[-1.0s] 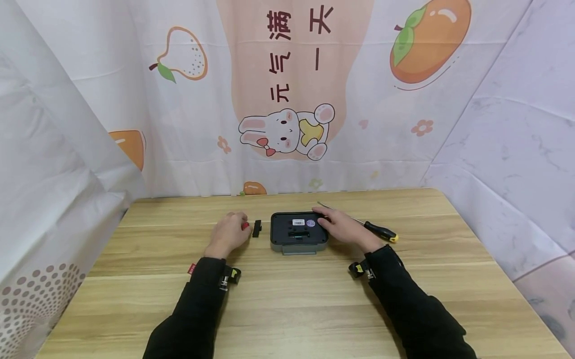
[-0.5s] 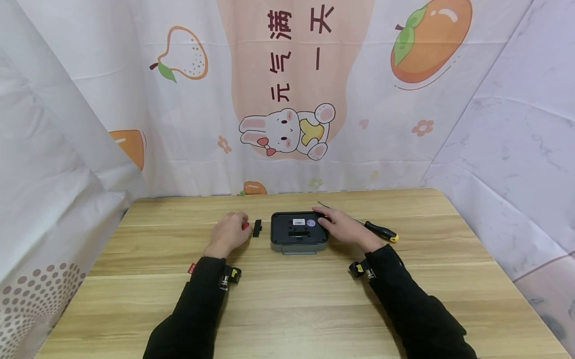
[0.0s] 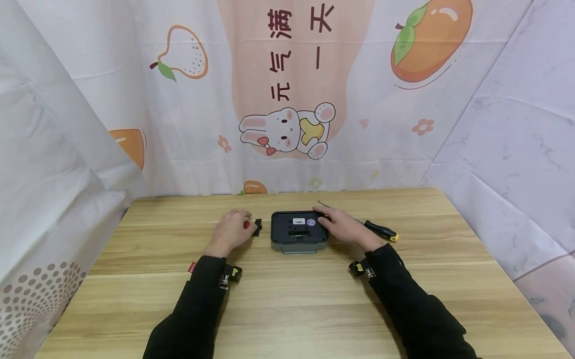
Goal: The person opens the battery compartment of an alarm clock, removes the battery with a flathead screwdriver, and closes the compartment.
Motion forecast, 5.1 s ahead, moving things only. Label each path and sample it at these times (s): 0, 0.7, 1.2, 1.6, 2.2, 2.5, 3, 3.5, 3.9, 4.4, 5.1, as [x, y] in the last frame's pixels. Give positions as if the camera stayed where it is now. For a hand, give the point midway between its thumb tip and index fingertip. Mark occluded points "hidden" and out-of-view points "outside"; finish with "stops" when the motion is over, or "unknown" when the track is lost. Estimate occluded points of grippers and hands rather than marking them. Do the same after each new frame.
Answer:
small black battery cover: [257, 227] [257, 227] [258, 226] [258, 226] [260, 217] [261, 214] [264, 216] [276, 217] [282, 221] [296, 226] [301, 229]
left hand: [258, 222] [264, 228] [265, 229] [264, 229] [267, 219] [269, 215] [268, 220] [277, 218] [288, 223] [299, 229] [303, 233]

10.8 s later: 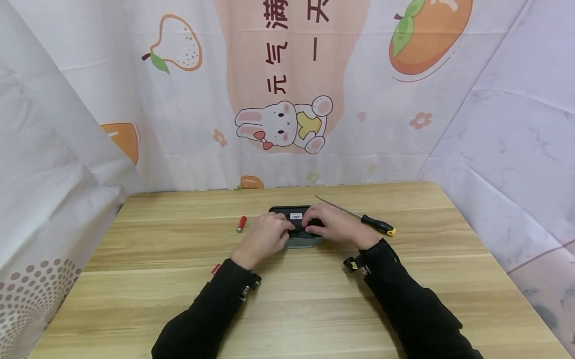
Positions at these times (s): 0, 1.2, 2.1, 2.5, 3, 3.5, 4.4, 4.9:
left hand: [295, 232] [297, 237] [296, 243] [296, 244] [298, 244] [299, 243] [299, 232] [291, 235]
right hand: [310, 230] [309, 237] [309, 239] [309, 239] [309, 239] [311, 240] [317, 221] [319, 222]

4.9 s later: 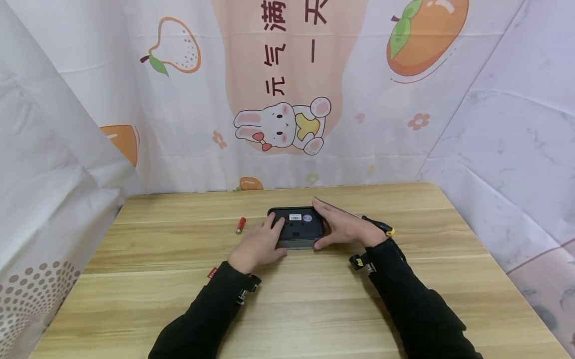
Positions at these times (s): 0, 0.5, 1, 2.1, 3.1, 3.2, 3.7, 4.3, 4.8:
right hand: [318, 223] [319, 223] [318, 224] [319, 222] [316, 210] [316, 208] [316, 211] [311, 212] [307, 218]

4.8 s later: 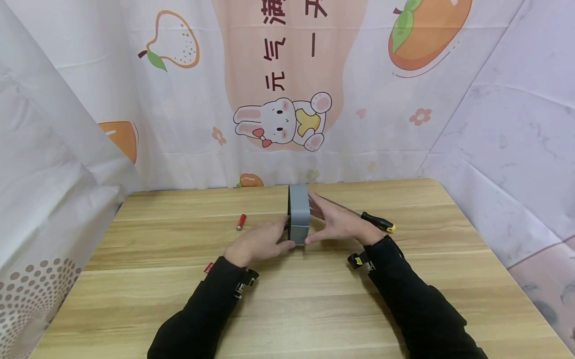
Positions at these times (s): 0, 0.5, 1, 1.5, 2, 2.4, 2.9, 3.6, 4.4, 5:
gray rectangular alarm clock: [299, 214] [300, 214] [302, 215] [302, 216] [296, 216] [295, 215] [297, 215] [296, 215] [295, 222] [295, 227]
left hand: [299, 233] [299, 235] [300, 236] [302, 236] [304, 236] [304, 232] [293, 213] [294, 213] [287, 223] [282, 236]
right hand: [308, 215] [307, 223] [308, 225] [309, 227] [310, 223] [311, 222] [310, 222] [314, 220] [315, 224] [316, 225]

